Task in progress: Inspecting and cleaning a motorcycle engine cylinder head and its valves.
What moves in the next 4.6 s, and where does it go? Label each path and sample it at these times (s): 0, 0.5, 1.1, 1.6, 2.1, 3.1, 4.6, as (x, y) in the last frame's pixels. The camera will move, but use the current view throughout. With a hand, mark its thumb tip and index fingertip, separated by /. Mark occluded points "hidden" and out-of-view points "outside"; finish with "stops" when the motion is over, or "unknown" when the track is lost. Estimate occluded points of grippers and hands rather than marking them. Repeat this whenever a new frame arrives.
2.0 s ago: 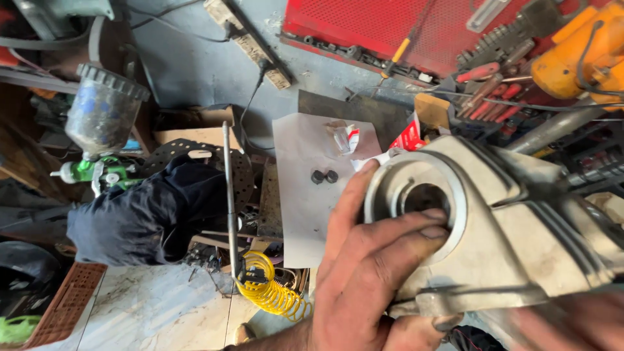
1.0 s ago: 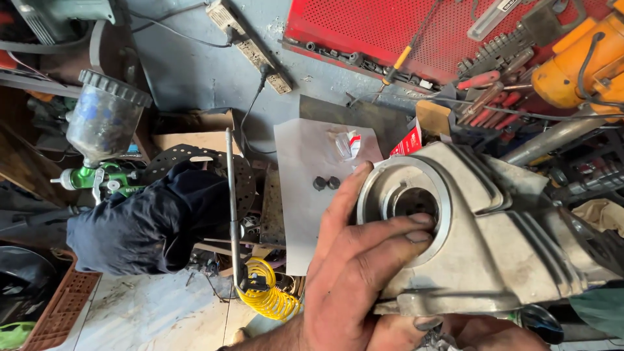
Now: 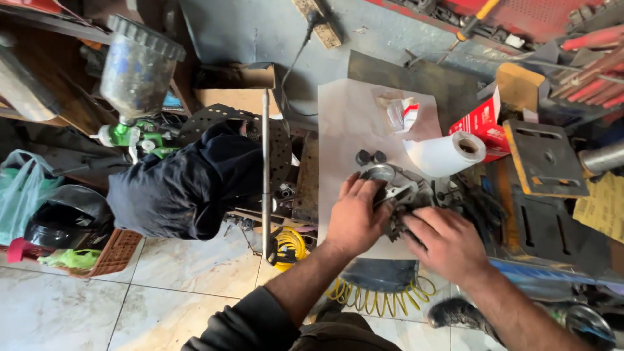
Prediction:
metal engine cylinder head: (392, 195) (400, 194) (402, 199) (402, 208) (540, 280) (589, 303) (421, 199)
dirty crumpled paper wad: hidden hidden hidden (406, 257) (514, 341) hidden hidden
left hand: (387, 207)/(381, 182) (396, 216)/(393, 189) (394, 219)/(393, 194) (385, 227)/(388, 200) (442, 261)/(445, 210) (439, 279)/(458, 214) (416, 259)/(406, 225)
right hand: (404, 232)/(405, 216) (399, 223)/(397, 225) (401, 237)/(405, 231) (420, 261)/(409, 254) (537, 318)/(517, 305) (606, 324)/(578, 301) unknown

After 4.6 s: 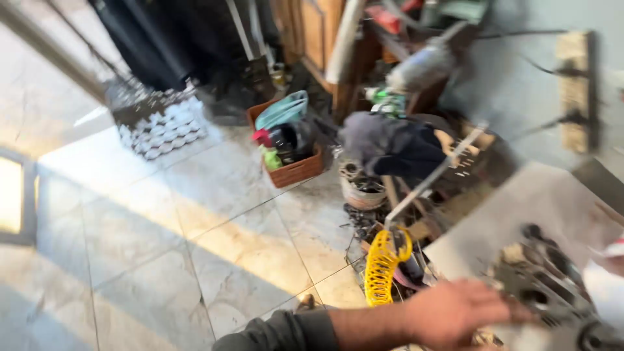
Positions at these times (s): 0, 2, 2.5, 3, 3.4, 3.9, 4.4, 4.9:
white paper towel roll: (606, 288) (606, 288) (606, 288) (606, 288) (606, 288) outside outside outside
left hand: outside/(519, 313) (246, 185)/(242, 189) unknown

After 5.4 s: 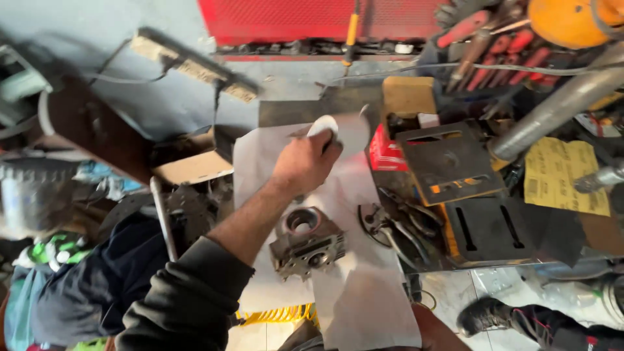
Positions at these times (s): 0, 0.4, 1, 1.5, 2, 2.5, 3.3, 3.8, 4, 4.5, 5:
metal engine cylinder head: (306, 244) (306, 244) (306, 244) (306, 244) (321, 251) (321, 246) (323, 242) (320, 252) (317, 249) (317, 248) (313, 243)
white paper towel roll: (339, 135) (362, 174) stops
white paper towel sheet: (366, 292) (422, 284) (403, 339) (342, 296) (330, 274) (330, 273) (343, 280) (352, 284) (333, 273) (334, 272) (347, 277)
left hand: (340, 143)/(334, 147) (389, 212)/(382, 172) (382, 340)/(390, 309) (340, 314)/(330, 274) (312, 252)/(314, 227) (317, 247)/(316, 231) (315, 245)/(315, 228) (313, 251)/(314, 235) (309, 251)/(311, 235) (314, 257)/(313, 239) (317, 252)/(314, 235)
right hand: (416, 319)/(412, 290) (445, 310)/(431, 288) (419, 322)/(403, 286) (336, 294)/(342, 281) (333, 285)/(331, 274) (345, 282)/(331, 261) (331, 289)/(324, 276) (349, 301)/(352, 291) (334, 290)/(333, 262) (330, 290)/(336, 266) (327, 265)/(328, 267)

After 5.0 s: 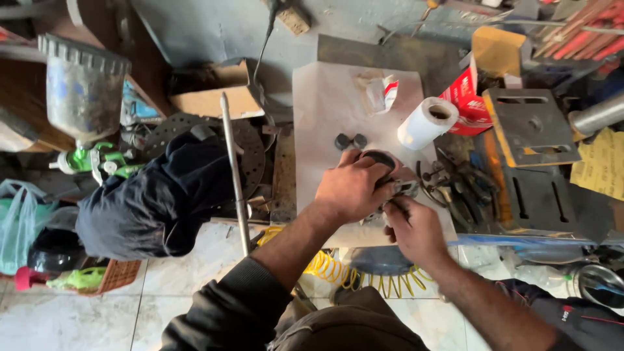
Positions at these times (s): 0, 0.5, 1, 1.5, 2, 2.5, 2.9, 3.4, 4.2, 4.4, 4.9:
metal engine cylinder head: (388, 181) (387, 185) (388, 186) (384, 184) (389, 185) (390, 197) (374, 187) stops
white paper towel sheet: (401, 222) (413, 229) (409, 211) (406, 191) (440, 234) (449, 271) (471, 281) (459, 268) (382, 137) stops
small black twin grinding paste container: (350, 141) (350, 141) (350, 141) (350, 141) (350, 141) (350, 141) (350, 141) (350, 141) (350, 141) (350, 141) (338, 136)
left hand: (390, 191)/(384, 175) (386, 191)/(381, 174) (385, 192)/(382, 172) (386, 191)/(385, 168) (388, 189)/(388, 168) (387, 197)/(387, 166) (401, 286)/(395, 252) (440, 276)/(436, 271) (372, 125)/(368, 119) (365, 120)/(362, 94) (330, 158)/(331, 133)
right hand: (386, 208)/(384, 210) (421, 233)/(412, 224) (401, 228)/(385, 207) (412, 211)/(391, 203) (443, 242)/(433, 229) (451, 278)/(437, 264) (476, 290)/(448, 258) (475, 261)/(438, 242) (458, 262)/(440, 252) (453, 271)/(439, 258) (448, 264)/(435, 250)

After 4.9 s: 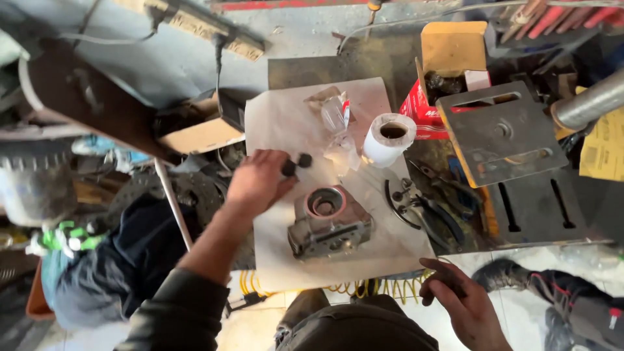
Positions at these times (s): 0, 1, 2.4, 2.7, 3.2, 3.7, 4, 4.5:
small black twin grinding paste container: (295, 165) (340, 287) (320, 303) (266, 253) (287, 273) (283, 284) (279, 285) (269, 188)
left hand: (292, 188)/(289, 163) (327, 305)/(337, 276) (287, 333)/(294, 261) (254, 269)/(255, 222) (279, 295)/(284, 248) (277, 305)/(274, 254) (275, 304)/(268, 253) (263, 201)/(264, 187)
right hand: (436, 284)/(425, 266) (369, 301)/(359, 263) (360, 254)/(349, 258) outside/(301, 312) (325, 296)/(305, 268) (336, 296)/(324, 267) (353, 287)/(346, 268) (407, 301)/(380, 281)

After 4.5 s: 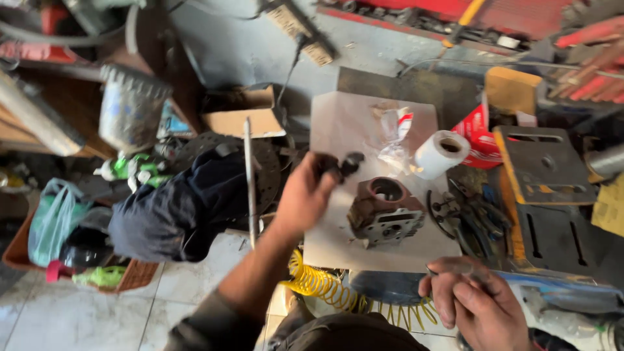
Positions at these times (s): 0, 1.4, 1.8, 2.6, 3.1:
small black twin grinding paste container: (341, 165) (361, 160) (363, 148) stops
steel engine valve: hidden hidden hidden (458, 195) (492, 257)
left hand: (333, 175)/(334, 164) (348, 171)/(361, 163) (445, 189)/(432, 174) (472, 197)/(452, 198) (469, 263)/(456, 257)
right hand: (458, 288)/(435, 265) (486, 303)/(476, 272) (506, 297)/(496, 268) (548, 293)/(538, 264) (583, 296)/(574, 260)

